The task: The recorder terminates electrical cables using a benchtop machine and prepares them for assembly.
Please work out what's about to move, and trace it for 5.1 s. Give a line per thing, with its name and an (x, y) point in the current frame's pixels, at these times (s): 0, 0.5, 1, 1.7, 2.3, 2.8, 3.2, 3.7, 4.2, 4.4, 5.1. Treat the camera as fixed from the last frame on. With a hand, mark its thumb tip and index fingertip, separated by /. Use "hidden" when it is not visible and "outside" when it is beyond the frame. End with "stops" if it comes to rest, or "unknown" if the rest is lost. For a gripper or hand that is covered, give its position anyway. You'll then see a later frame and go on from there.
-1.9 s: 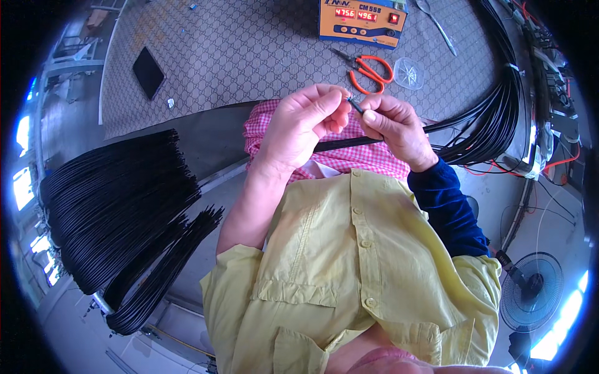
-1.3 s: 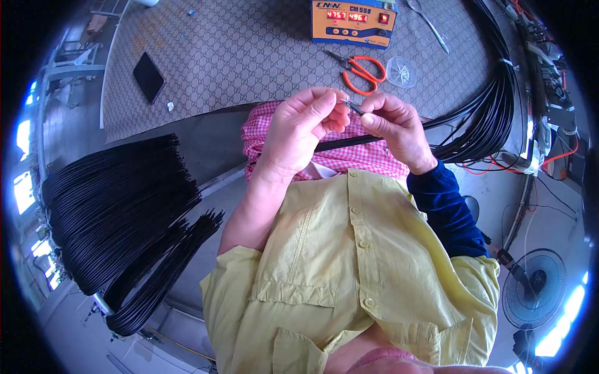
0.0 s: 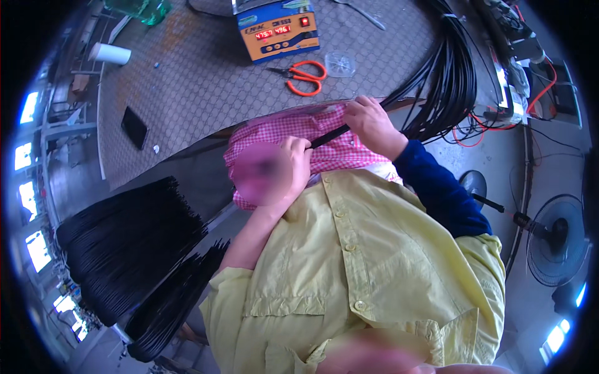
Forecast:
black cable with stripped end: hidden (321, 139) (283, 139) (301, 149) (302, 133) (301, 134) (304, 136) (305, 134) stops
left hand: (308, 148)/(307, 143) (280, 148)/(288, 136) (296, 143)/(295, 129) (273, 147)/(280, 139) (278, 128)/(288, 117) (265, 119)/(286, 122) (271, 119)/(286, 126) (272, 122)/(289, 120) (272, 122)/(288, 118) (273, 119)/(288, 116) (285, 134)/(289, 126)
right hand: (353, 126)/(353, 123) (373, 131)/(376, 126) (303, 149)/(295, 135) (317, 155)/(313, 149) (310, 139)/(310, 138) (312, 140)/(312, 140) (312, 140)/(311, 142) (315, 138)/(312, 141) (314, 137)/(311, 138) (313, 137)/(313, 138) (311, 138)/(320, 132)

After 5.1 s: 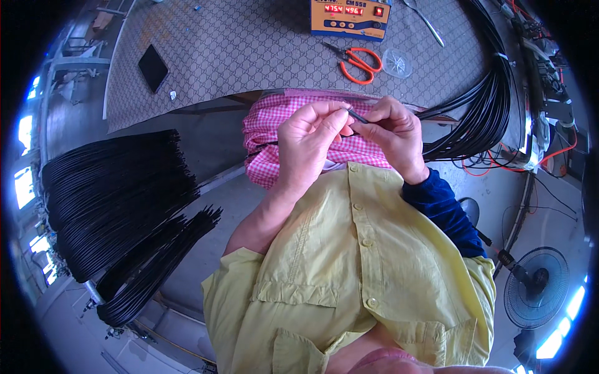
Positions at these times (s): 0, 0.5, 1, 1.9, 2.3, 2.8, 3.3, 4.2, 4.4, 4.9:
black cable with stripped end: (360, 118) (379, 114) (367, 107) (362, 119) (367, 117) (421, 63) (415, 62) (413, 64) (418, 64) (423, 112)
left hand: (342, 114)/(345, 107) (352, 104)/(355, 100) (342, 95)/(351, 94) (336, 92)/(345, 105) (340, 92)/(349, 105) (339, 109)/(345, 111) (337, 112)/(343, 114) (334, 117)/(340, 117) (337, 115)/(342, 116) (353, 73)/(364, 74)
right hand: (359, 126)/(370, 123) (383, 120)/(393, 118) (366, 116)/(377, 113) (364, 131)/(375, 125) (370, 128)/(379, 121) (434, 62)/(431, 61) (429, 58)/(424, 56) (422, 64)/(422, 62) (427, 66)/(425, 62) (407, 76)/(399, 75)

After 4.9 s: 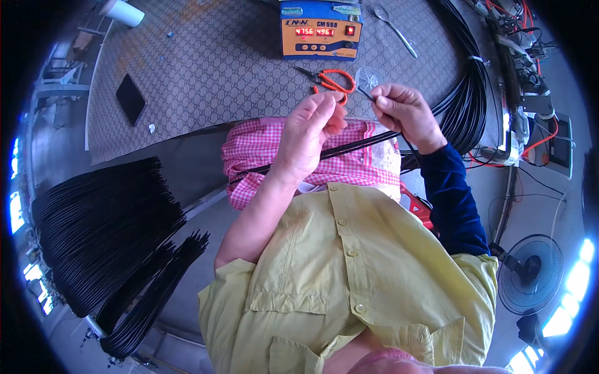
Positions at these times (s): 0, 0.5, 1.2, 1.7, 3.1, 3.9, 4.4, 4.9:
black cable with stripped end: (398, 131) (379, 131) (372, 132) (370, 122) (417, 62) (416, 59) (420, 60) (421, 62)
left hand: (326, 100)/(338, 98) (325, 94)/(340, 100) (318, 99)/(332, 99) (314, 91)/(330, 95) (288, 102)/(297, 102) stops
right hand: (381, 96)/(372, 95) (366, 105)/(355, 104) (361, 109)/(354, 103) (362, 102)/(354, 97) outside stops

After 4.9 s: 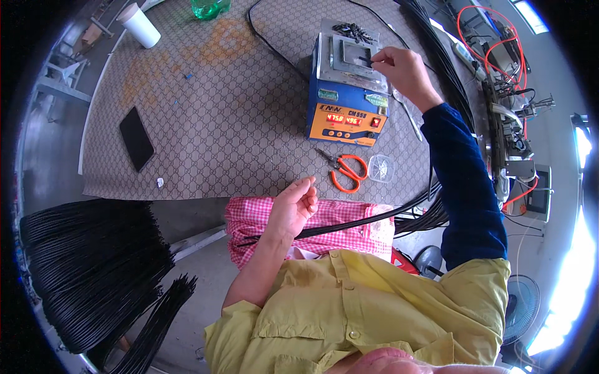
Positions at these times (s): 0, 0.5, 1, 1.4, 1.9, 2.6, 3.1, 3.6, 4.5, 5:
black cable with stripped end: (430, 154) (379, 51) (366, 56) (366, 57) (367, 55) (369, 54) (435, 128) (408, 149) (397, 184) (399, 210)
left hand: (304, 181)/(312, 180) (305, 182)/(313, 181) (305, 183)/(314, 181) (306, 184)/(314, 182) (306, 184)/(314, 181) (306, 184)/(313, 181) (306, 185)/(314, 183) (325, 123)/(341, 122) (337, 121)/(355, 129) (345, 135)/(354, 147)
right hand: (377, 63)/(377, 59) (386, 49)/(386, 49) (375, 46)/(374, 47) (371, 47)/(373, 47) (374, 47)/(373, 45) (376, 49)/(378, 47) (386, 59)/(382, 65) (386, 90)/(377, 96) (376, 143)/(376, 136) (373, 166)/(379, 162)

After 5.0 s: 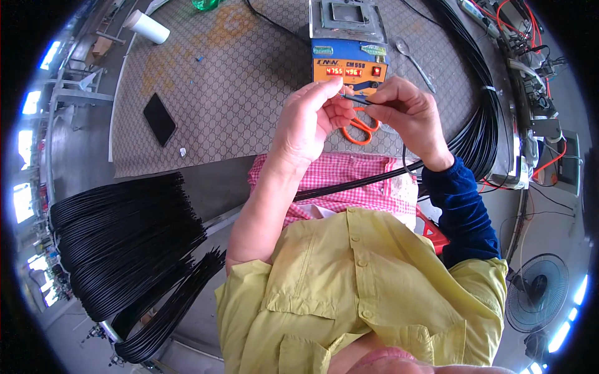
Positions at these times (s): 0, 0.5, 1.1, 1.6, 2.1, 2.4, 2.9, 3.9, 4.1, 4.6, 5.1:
black cable with stripped end: (403, 150) (398, 158) (448, 179) (471, 200) (468, 206) (466, 206) hidden hidden hidden hidden hidden
black cable with stripped end: hidden hidden hidden hidden hidden hidden (351, 179) (391, 197) (393, 198) (391, 185) (376, 186)
left hand: (331, 76)/(345, 89) (339, 94)/(362, 106) (353, 160)/(361, 163) (329, 181)/(337, 186) (320, 178)/(327, 183) (316, 180)/(323, 185) (342, 185)/(345, 182) (359, 172)/(364, 164) (359, 174)/(364, 166) (366, 164)/(371, 159) (362, 162)/(368, 158)
right hand: (372, 108)/(376, 103) (379, 128)/(383, 121) (464, 145)/(457, 149) (500, 167)/(496, 163) (494, 177)/(489, 175) (490, 177)/(484, 174) (456, 207)/(457, 211) (374, 184)/(374, 178) (376, 188)/(376, 183) (387, 179)/(385, 180) (378, 175)/(376, 178)

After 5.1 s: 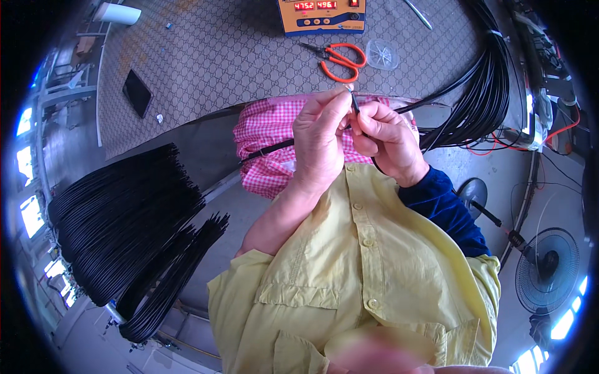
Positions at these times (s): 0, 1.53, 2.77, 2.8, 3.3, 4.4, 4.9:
black cable with stripped end: (362, 126) (365, 125) (355, 112) (355, 112) (353, 110) (358, 115) (360, 111)
left hand: (340, 97)/(348, 92) (324, 88)/(341, 91) (338, 100)/(341, 95) (339, 100)/(343, 95) (324, 92)/(341, 98) (327, 86)/(344, 98) (331, 88)/(345, 97)
right hand: (364, 113)/(362, 117) (368, 111)/(361, 115) (358, 112)/(359, 111) (358, 112)/(358, 112) (357, 112)/(357, 112) (367, 113)/(354, 118) (368, 106)/(356, 106)

